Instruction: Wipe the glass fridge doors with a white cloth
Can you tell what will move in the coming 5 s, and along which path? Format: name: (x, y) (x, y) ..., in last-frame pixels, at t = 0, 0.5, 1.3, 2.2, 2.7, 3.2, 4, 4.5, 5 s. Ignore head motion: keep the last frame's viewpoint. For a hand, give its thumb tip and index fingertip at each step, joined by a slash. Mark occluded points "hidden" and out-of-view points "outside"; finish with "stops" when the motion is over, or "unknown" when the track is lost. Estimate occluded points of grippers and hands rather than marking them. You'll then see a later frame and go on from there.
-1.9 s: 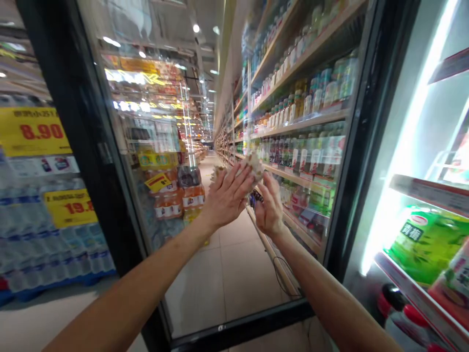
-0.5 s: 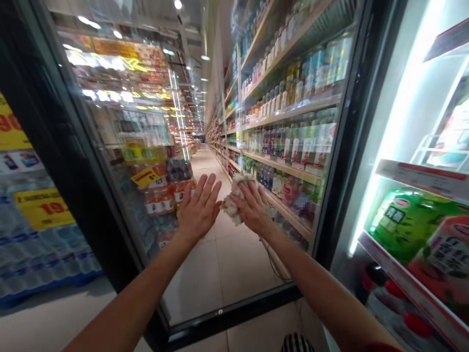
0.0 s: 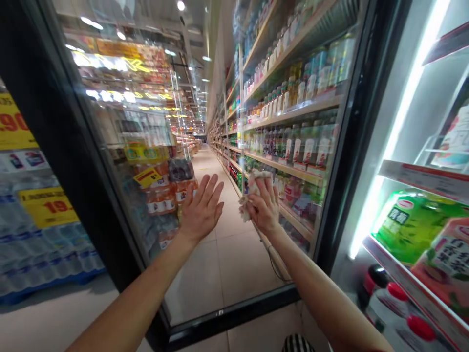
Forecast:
white cloth: (256, 194) (254, 191) (297, 183) (318, 180) (311, 177) (312, 176) (267, 187) (258, 201) (265, 196)
right hand: (252, 202)/(251, 195) (249, 202)/(243, 186) (282, 191)/(288, 174) (298, 188)/(313, 172) (293, 183)/(308, 165) (295, 181)/(307, 163) (263, 200)/(260, 184) (258, 212)/(252, 199) (264, 208)/(262, 194)

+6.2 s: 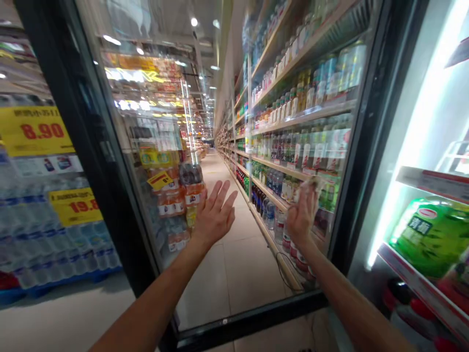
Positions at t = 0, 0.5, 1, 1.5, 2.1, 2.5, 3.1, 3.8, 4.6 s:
white cloth: (308, 193) (306, 188) (310, 177) (298, 167) (262, 181) (276, 168) (263, 175) (346, 167) (270, 183)
right hand: (291, 209)/(299, 193) (290, 203)/(300, 187) (294, 194)/(303, 176) (283, 188)/(288, 169) (264, 198)/(258, 183) (267, 190)/(266, 173) (268, 192)/(262, 175) (319, 178)/(328, 160) (273, 198)/(267, 184)

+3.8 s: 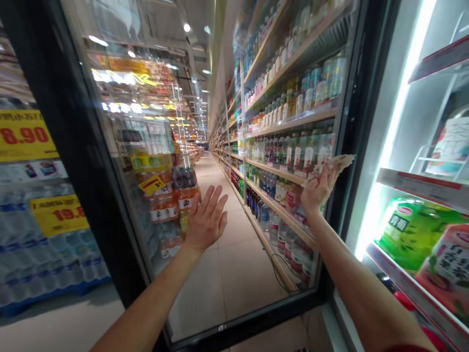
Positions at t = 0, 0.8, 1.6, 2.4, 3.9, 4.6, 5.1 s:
white cloth: (331, 170) (261, 186) (287, 166) (258, 156) (163, 137) (234, 199) (233, 223)
left hand: (224, 212)/(229, 195) (223, 211)/(228, 195) (224, 211)/(227, 196) (261, 182)/(264, 158) (194, 161)/(191, 141) (233, 208)/(246, 197) (228, 224)/(242, 216)
right hand: (307, 180)/(315, 163) (264, 201)/(258, 187) (273, 187)/(277, 169) (266, 185)/(275, 160) (258, 184)/(264, 163) (260, 189)/(265, 167) (261, 190)/(266, 168)

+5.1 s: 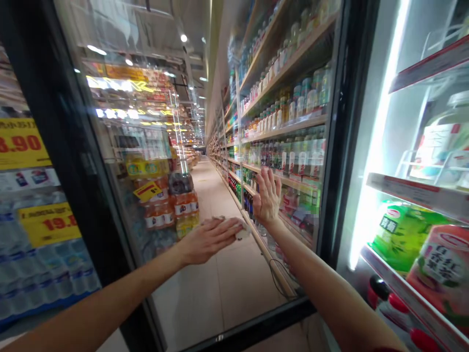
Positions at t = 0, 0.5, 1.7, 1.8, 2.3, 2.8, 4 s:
white cloth: (227, 229) (215, 202) (223, 221) (219, 224) (209, 204) (195, 173) (213, 225)
left hand: (223, 230)/(236, 222) (213, 212)/(226, 202) (215, 231)/(228, 221) (214, 232)/(228, 224) (207, 216)/(219, 206) (200, 203)/(209, 189) (203, 231)/(216, 224)

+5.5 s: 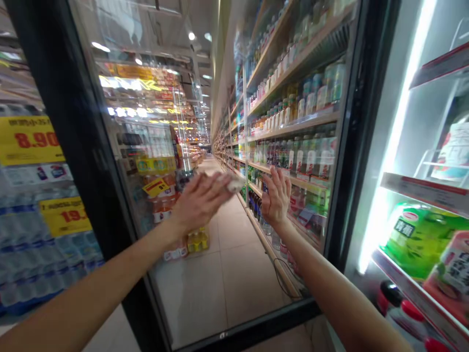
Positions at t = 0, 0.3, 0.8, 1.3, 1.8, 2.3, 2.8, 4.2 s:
white cloth: (224, 184) (243, 212) (246, 209) (240, 222) (241, 212) (234, 165) (195, 145) (212, 145)
left hand: (219, 202)/(231, 189) (238, 219)/(252, 210) (241, 218)/(256, 210) (234, 229)/(248, 224) (236, 221)/(249, 218) (228, 185)/(242, 174) (207, 181)/(218, 165) (221, 176)/(231, 158)

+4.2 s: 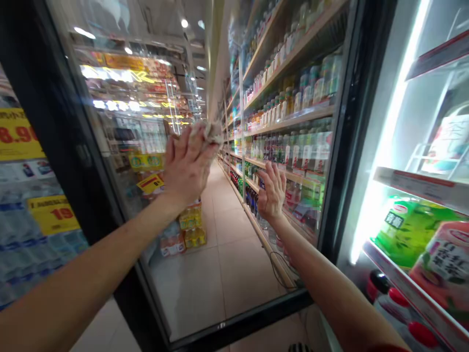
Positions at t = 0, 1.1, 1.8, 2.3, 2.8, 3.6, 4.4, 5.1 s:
white cloth: (203, 140) (238, 210) (221, 161) (228, 177) (229, 158) (294, 178) (288, 181) (266, 181)
left hand: (213, 171)/(223, 153) (229, 213)/(244, 204) (222, 188)/(233, 170) (225, 201)/(238, 186) (230, 178)/(238, 156) (222, 200)/(223, 179) stops
right hand: (261, 189)/(259, 171) (262, 190)/(260, 171) (263, 190)/(261, 171) (262, 190)/(261, 171) (255, 190)/(259, 169) (283, 185)/(290, 169) (278, 193)/(280, 178) (262, 196)/(262, 180)

